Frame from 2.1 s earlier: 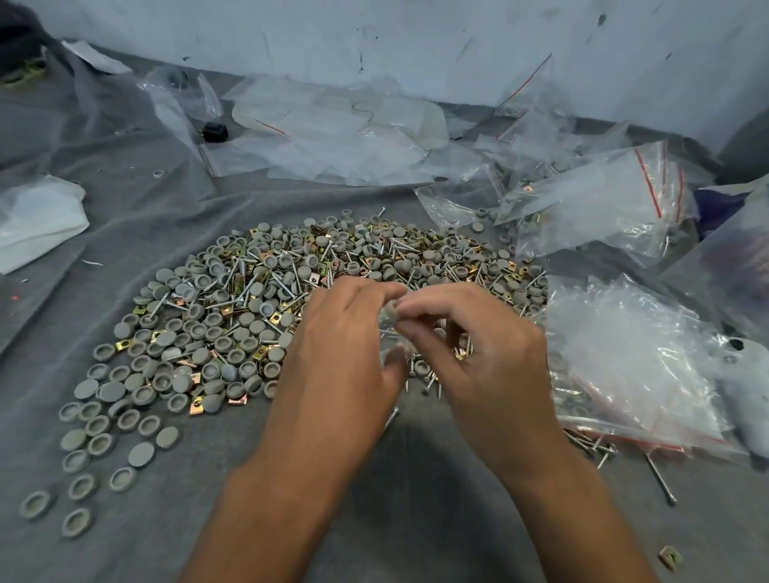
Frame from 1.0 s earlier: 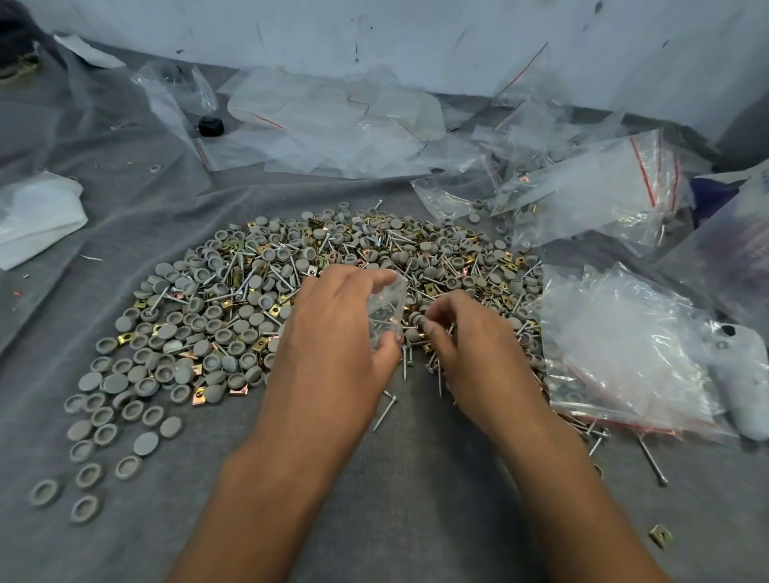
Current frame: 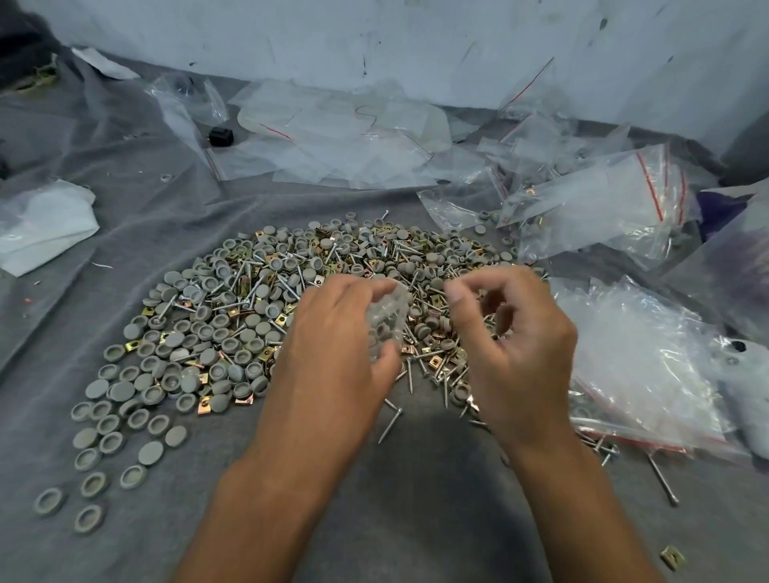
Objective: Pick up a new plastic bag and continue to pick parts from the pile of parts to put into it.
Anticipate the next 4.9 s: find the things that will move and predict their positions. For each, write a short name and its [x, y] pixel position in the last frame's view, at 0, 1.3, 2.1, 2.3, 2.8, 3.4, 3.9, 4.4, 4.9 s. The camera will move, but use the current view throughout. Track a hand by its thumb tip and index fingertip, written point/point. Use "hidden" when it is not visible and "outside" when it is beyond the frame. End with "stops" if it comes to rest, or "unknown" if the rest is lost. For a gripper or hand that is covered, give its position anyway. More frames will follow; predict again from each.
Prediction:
right hand: [454, 282]/[453, 293] [425, 332]/[417, 327] [396, 349]/[401, 336] [407, 342]/[411, 337] [403, 342]/[408, 330] [388, 322]/[392, 302] [421, 347]/[431, 320] [430, 341]/[429, 330] [441, 327]/[437, 302]

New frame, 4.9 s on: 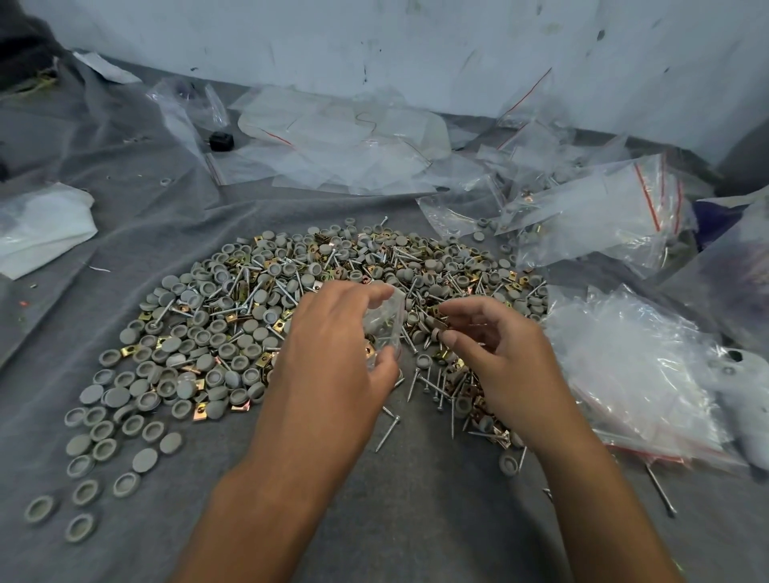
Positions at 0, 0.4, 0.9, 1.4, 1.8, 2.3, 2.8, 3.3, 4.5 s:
clear zip bag with red seal: [384, 322] [387, 326] [383, 329] [385, 326] [397, 334] [409, 368] [392, 351] [391, 353] [444, 353]
left hand: [400, 345]/[395, 284] [396, 348]/[395, 291] [401, 347]/[398, 293] [407, 347]/[401, 292] [435, 353]/[414, 295] [412, 317]/[401, 291] [397, 321]/[381, 281] [407, 334]/[378, 280] [419, 326]/[378, 287]
right hand: [440, 334]/[436, 309] [417, 334]/[405, 312] [405, 329]/[407, 308] [397, 321]/[424, 299] [431, 304]/[419, 279] [465, 306]/[453, 298] [447, 317]/[426, 309] [414, 321]/[400, 321] [450, 335]/[465, 314]

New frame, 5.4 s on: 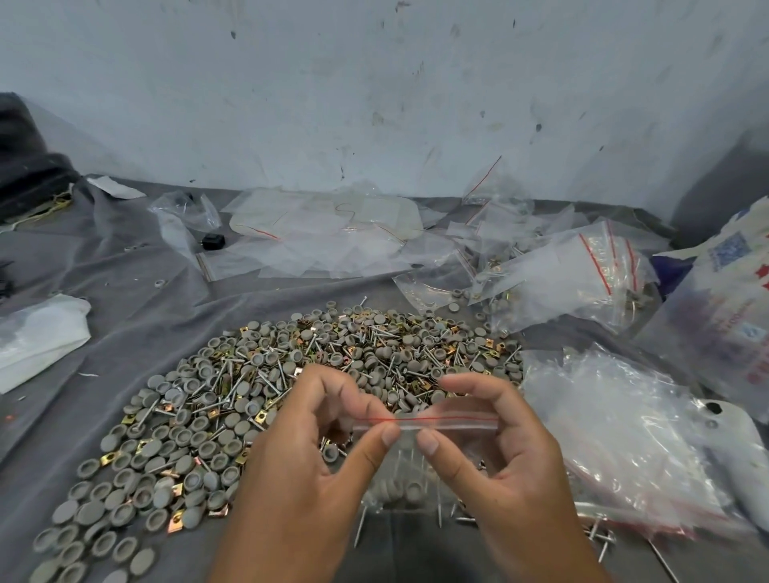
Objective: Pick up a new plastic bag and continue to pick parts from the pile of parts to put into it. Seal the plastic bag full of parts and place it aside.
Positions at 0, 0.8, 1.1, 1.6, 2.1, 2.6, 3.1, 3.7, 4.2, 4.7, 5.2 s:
clear zip bag with red seal: [415, 463] [389, 464] [382, 467] [389, 460] [388, 463] [388, 460] [384, 456] [388, 461] [394, 458] [402, 456] [515, 241]
left hand: [409, 432]/[373, 418] [387, 437]/[358, 400] [383, 440]/[348, 406] [388, 431]/[339, 396] [391, 439]/[359, 390] [393, 438]/[367, 391] [386, 439]/[355, 391] [399, 435]/[352, 401] [392, 415]/[342, 403] [391, 427]/[325, 408] [358, 389]/[333, 359]
right hand: [420, 445]/[437, 392] [390, 429]/[404, 383] [388, 430]/[404, 385] [398, 428]/[419, 379] [390, 427]/[421, 382] [408, 425]/[432, 389] [423, 423]/[444, 385] [418, 421]/[435, 381] [420, 428]/[442, 386] [416, 424]/[444, 369] [551, 179]/[574, 172]

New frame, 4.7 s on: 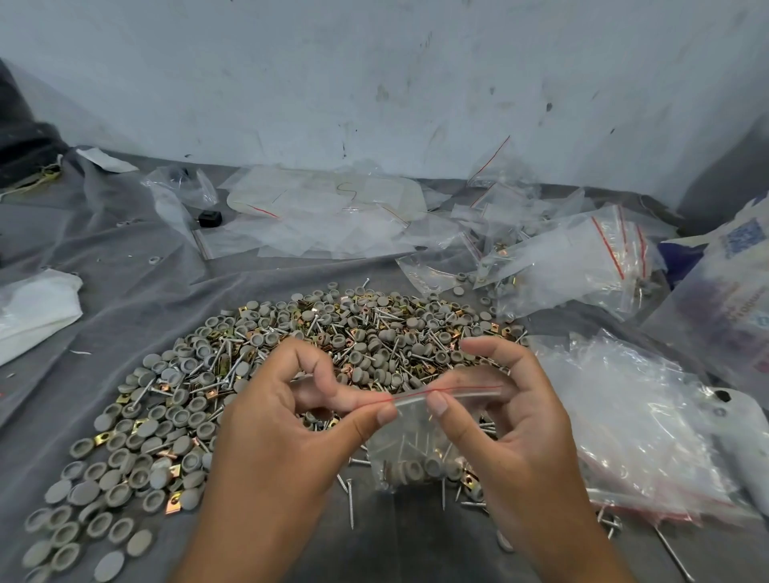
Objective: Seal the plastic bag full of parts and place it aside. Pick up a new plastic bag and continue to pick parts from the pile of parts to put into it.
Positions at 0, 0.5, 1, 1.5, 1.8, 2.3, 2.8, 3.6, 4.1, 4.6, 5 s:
clear zip bag with red seal: [418, 440] [531, 219] [540, 279] stops
clear zip bag with red seal: hidden hidden [609, 423] [514, 440] [351, 382] [367, 381] [322, 364] [318, 385] [310, 384] [306, 381] [353, 386]
left hand: [404, 409]/[334, 388] [368, 369]/[341, 338] [377, 366]/[352, 338] [433, 401]/[398, 351] [301, 343]/[305, 339] [387, 415]/[361, 395] [288, 371]/[268, 363] [277, 386]/[265, 375] [272, 379]/[309, 366] [326, 399]/[306, 364] [346, 431]/[344, 403]
right hand: [429, 407]/[459, 351] [573, 153]/[596, 146] [598, 425]/[603, 416] [553, 421]/[521, 384] [440, 398]/[415, 363] [369, 378]/[376, 382] [363, 451]/[361, 434] [358, 465]/[359, 459] [367, 453]/[361, 447] [376, 413]/[369, 419] [347, 419]/[341, 404]

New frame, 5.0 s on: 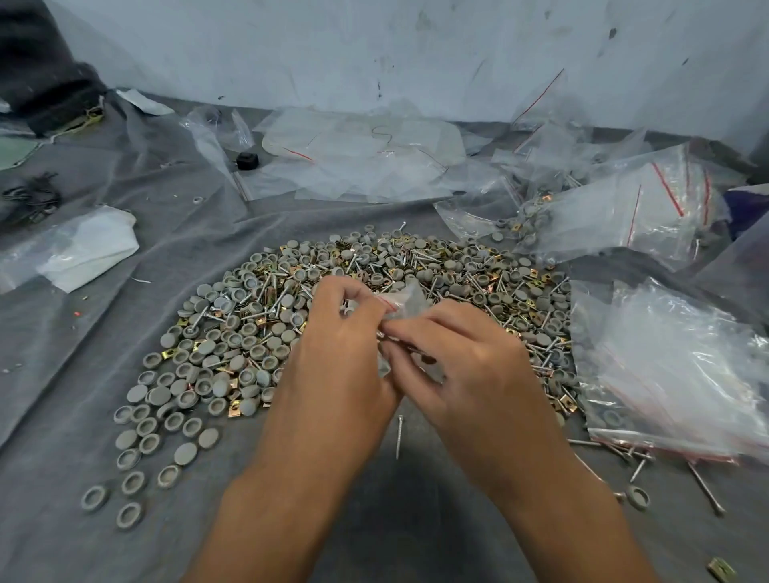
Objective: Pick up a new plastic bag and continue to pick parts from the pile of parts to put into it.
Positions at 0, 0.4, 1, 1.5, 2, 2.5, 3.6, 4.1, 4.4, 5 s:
clear zip bag with red seal: [399, 310] [391, 326] [336, 276] [353, 300] [380, 321] [373, 309] [349, 295] [352, 297] [369, 309] [389, 316]
long silver screw: [378, 396] [378, 396] [378, 396] [367, 404] [411, 309] hidden hidden hidden hidden hidden
left hand: [392, 352]/[391, 326] [409, 339]/[418, 287] [334, 296]/[329, 245] [378, 311]/[355, 259] [407, 339]/[391, 272] [398, 332]/[382, 263] [376, 316]/[349, 249] [374, 319]/[351, 253] [393, 332]/[376, 264] [416, 342]/[407, 272]
right hand: [396, 337]/[389, 324] [399, 329]/[403, 304] [394, 385]/[399, 395] [383, 401]/[374, 380] [428, 312]/[420, 309] [427, 318]/[424, 313] [393, 364]/[401, 360] [411, 350]/[416, 353] [444, 289]/[439, 290] [405, 305]/[408, 297]

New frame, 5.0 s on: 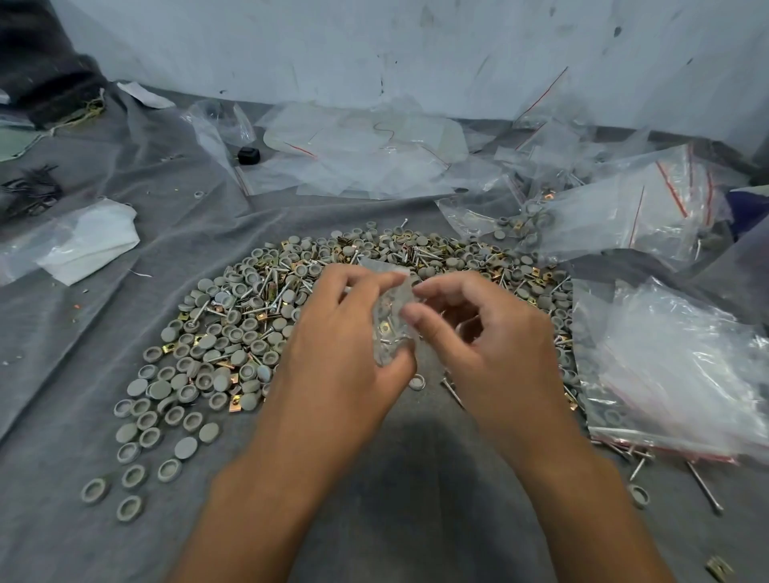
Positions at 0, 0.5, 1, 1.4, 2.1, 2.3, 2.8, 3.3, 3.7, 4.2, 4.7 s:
clear zip bag with red seal: [392, 313] [338, 280] [353, 296] [376, 317] [357, 298] [356, 296] [365, 310] [390, 327] [385, 323] stops
round grey plastic cap: [416, 382] [416, 381] [407, 344] [393, 289] hidden hidden hidden hidden hidden hidden hidden
round grey plastic cap: [363, 391] [363, 391] [367, 401] [399, 289] hidden hidden hidden hidden hidden hidden hidden
left hand: [419, 339]/[410, 268] [365, 295]/[333, 229] [374, 312]/[358, 236] [411, 333]/[396, 254] [384, 315]/[361, 239] [379, 315]/[357, 240] [393, 330]/[374, 256] [413, 350]/[409, 279] [412, 338]/[396, 262] stops
right hand: [408, 302]/[410, 294] [409, 377]/[417, 372] [354, 398]/[367, 391] [394, 295]/[407, 281] [432, 351]/[436, 332] [442, 338]/[441, 330] [442, 326]/[441, 324] [388, 334]/[408, 311] [422, 321]/[433, 308] [414, 306]/[418, 293] [432, 306]/[426, 282]

